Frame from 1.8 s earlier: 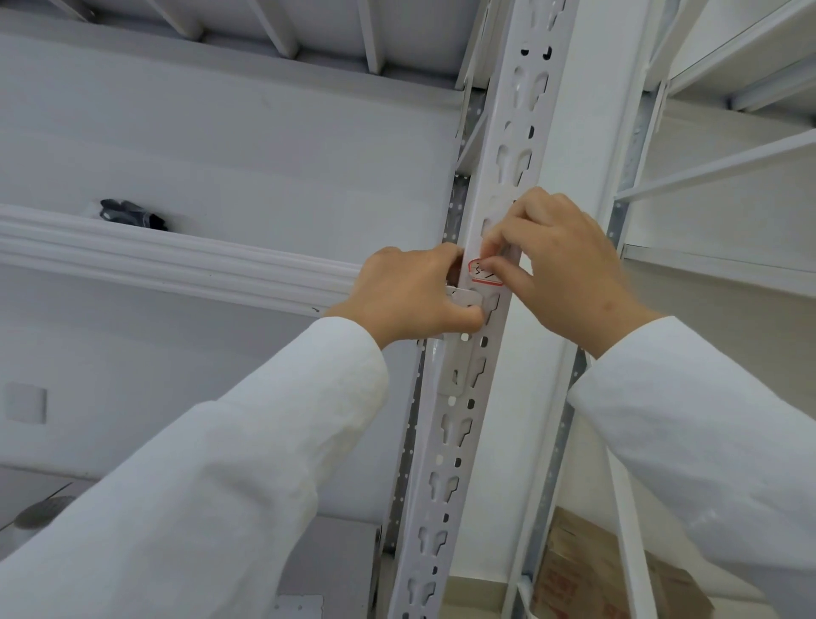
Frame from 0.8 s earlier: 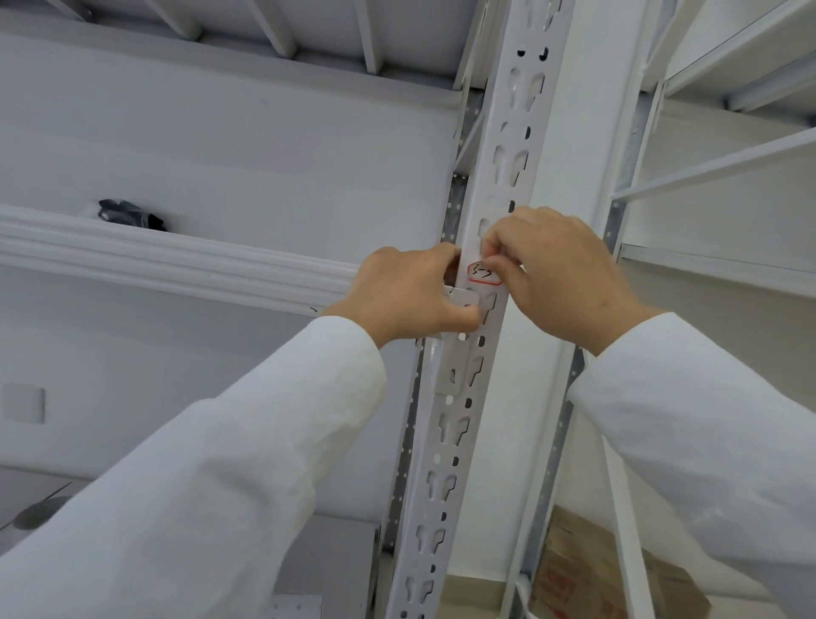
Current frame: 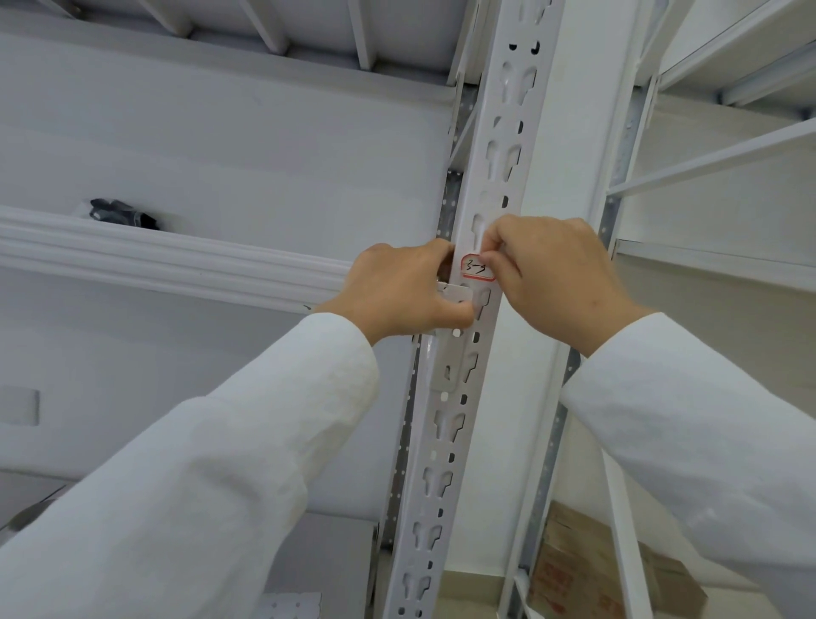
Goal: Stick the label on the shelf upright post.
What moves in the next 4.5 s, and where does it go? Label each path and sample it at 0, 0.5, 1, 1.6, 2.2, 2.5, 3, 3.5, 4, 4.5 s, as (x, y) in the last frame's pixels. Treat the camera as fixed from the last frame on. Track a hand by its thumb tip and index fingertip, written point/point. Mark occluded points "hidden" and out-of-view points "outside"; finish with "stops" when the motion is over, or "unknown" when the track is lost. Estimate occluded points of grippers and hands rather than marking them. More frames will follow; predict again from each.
right hand: (481, 241)/(486, 250) (492, 262)/(498, 246) (490, 257)/(498, 258) (477, 252)/(474, 247) (486, 256)/(479, 257) (505, 226)/(501, 225) (499, 260)/(498, 261) (506, 254)/(501, 261) (497, 254)/(492, 261) (497, 256)/(495, 260)

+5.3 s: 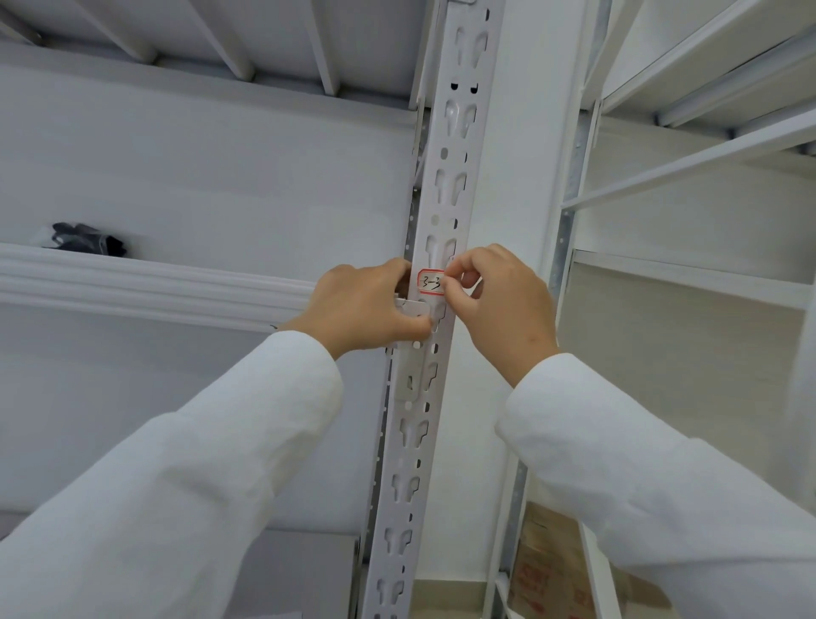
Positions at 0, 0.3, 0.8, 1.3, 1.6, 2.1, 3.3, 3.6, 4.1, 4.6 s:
right hand: (446, 274)/(445, 278) (452, 271)/(447, 275) (456, 274)/(452, 278) (443, 268)/(444, 272) (445, 275)/(443, 281) (439, 274)/(438, 276) (445, 266)/(446, 272) (448, 266)/(449, 275) (464, 260)/(459, 264) (452, 263)/(451, 270)

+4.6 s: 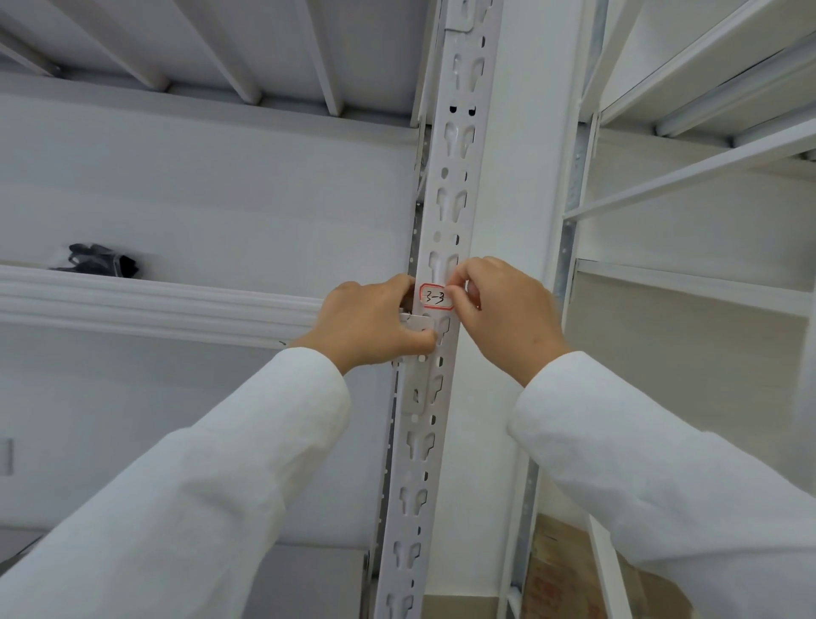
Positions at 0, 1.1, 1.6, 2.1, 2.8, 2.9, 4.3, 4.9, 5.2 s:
right hand: (454, 278)/(454, 284) (450, 280)/(451, 284) (456, 292)/(460, 292) (457, 286)/(456, 294) (457, 292)/(453, 300) (456, 294)/(452, 302) (454, 296)/(454, 303) (448, 298)/(451, 313) (443, 298)/(444, 310)

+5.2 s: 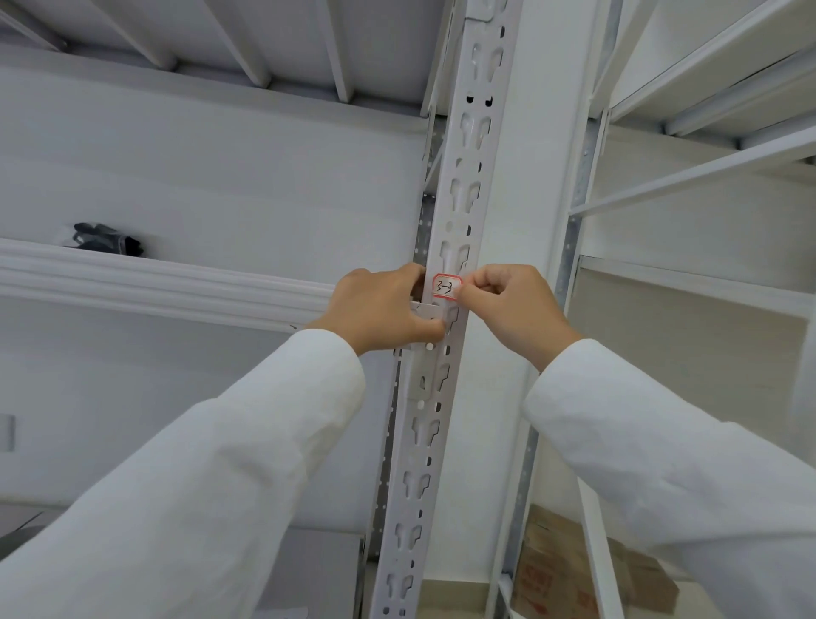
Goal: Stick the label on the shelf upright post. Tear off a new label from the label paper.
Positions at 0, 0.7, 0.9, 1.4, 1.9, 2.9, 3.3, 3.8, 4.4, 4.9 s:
red-bordered label marked 3-3: (447, 287) (457, 292) (426, 315) (187, 506) (134, 595) hidden hidden hidden hidden hidden
sheet of red-bordered labels: (281, 614) (281, 614) (281, 614) (281, 614) (281, 614) outside (215, 597) (225, 533) (231, 583) (229, 591)
red-bordered label marked 3-1: hidden hidden outside outside outside outside outside (219, 518) hidden hidden
left hand: (443, 312)/(422, 291) (454, 308)/(435, 262) (416, 300)/(413, 290) (167, 501)/(165, 507) (79, 592)/(75, 603) (207, 558)/(212, 563) (219, 607)/(227, 583) (231, 530)/(230, 521) (253, 534)/(256, 525) (254, 530)/(249, 537)
right hand: (454, 288)/(455, 299) (470, 289)/(472, 306) (436, 312)/(439, 326) (204, 501)/(206, 507) (139, 612)/(146, 611) outside (269, 584)/(275, 579) (280, 513)/(302, 488) (252, 534)/(251, 548) (259, 531)/(256, 551)

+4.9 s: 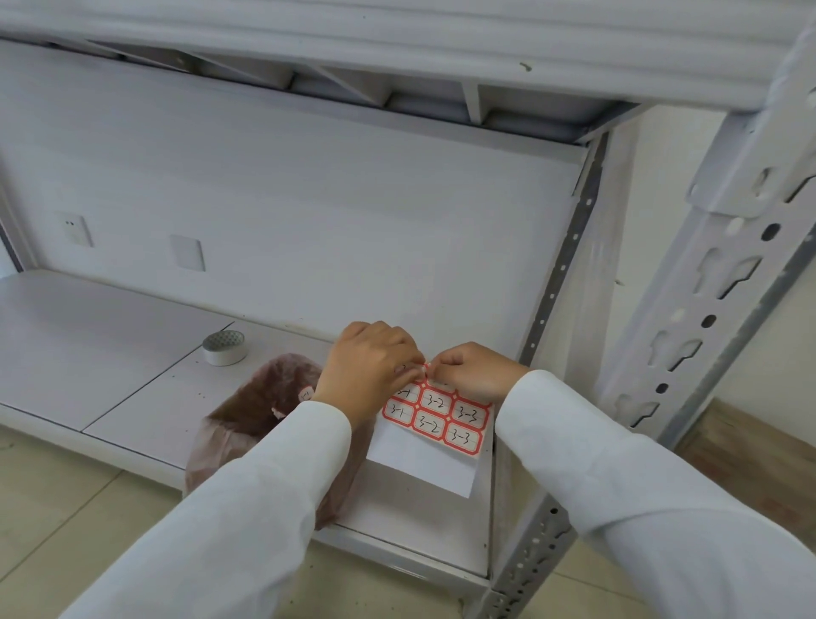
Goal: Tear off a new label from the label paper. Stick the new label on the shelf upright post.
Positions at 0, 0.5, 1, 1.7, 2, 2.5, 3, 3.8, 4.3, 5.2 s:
sheet of red-bordered labels: (430, 428) (425, 430) (421, 426) (415, 502) (458, 516) stops
red-bordered label marked 3-1: hidden hidden (396, 362) (393, 384) (383, 366) (488, 303) outside outside outside outside
left hand: (425, 365)/(416, 371) (418, 368)/(408, 374) (401, 358)/(385, 361) (400, 370)/(386, 369) (388, 355)/(376, 354) (522, 246)/(506, 243) outside outside outside outside
right hand: (426, 367)/(421, 385) (427, 367)/(417, 388) (439, 386)/(440, 407) (419, 474)/(416, 465) (417, 354)/(400, 355) (515, 229)/(516, 230) outside outside outside outside

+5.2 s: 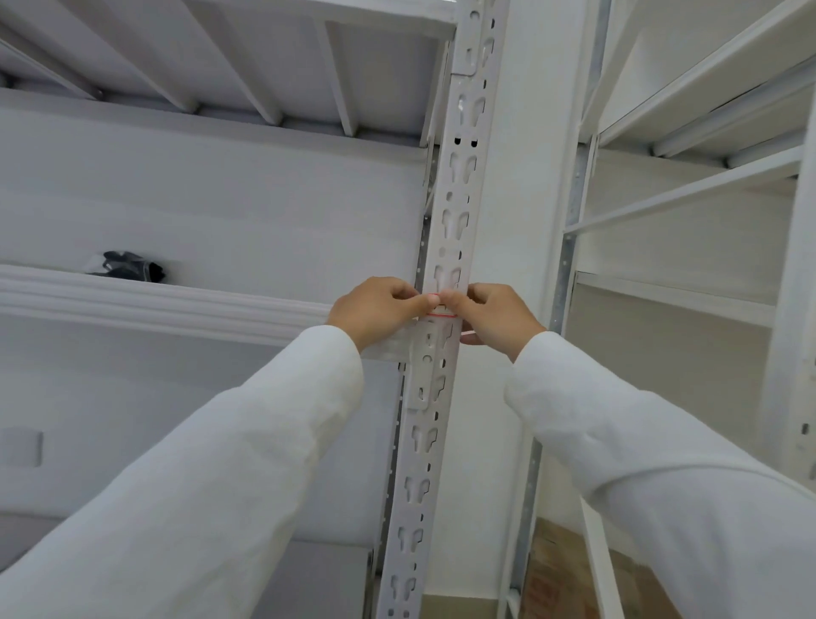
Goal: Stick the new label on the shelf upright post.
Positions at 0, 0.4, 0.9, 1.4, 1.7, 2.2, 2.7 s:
left hand: (445, 294)/(428, 311) (441, 311)/(430, 309) (435, 288)/(422, 314) (434, 297)/(422, 307) (444, 311)/(424, 307) (433, 297)/(425, 306) (436, 309)/(427, 309)
right hand: (440, 289)/(443, 308) (440, 311)/(433, 299) (451, 299)/(435, 310) (451, 304)/(435, 314) (432, 310)/(431, 314) (447, 280)/(440, 325) (448, 317)/(441, 323)

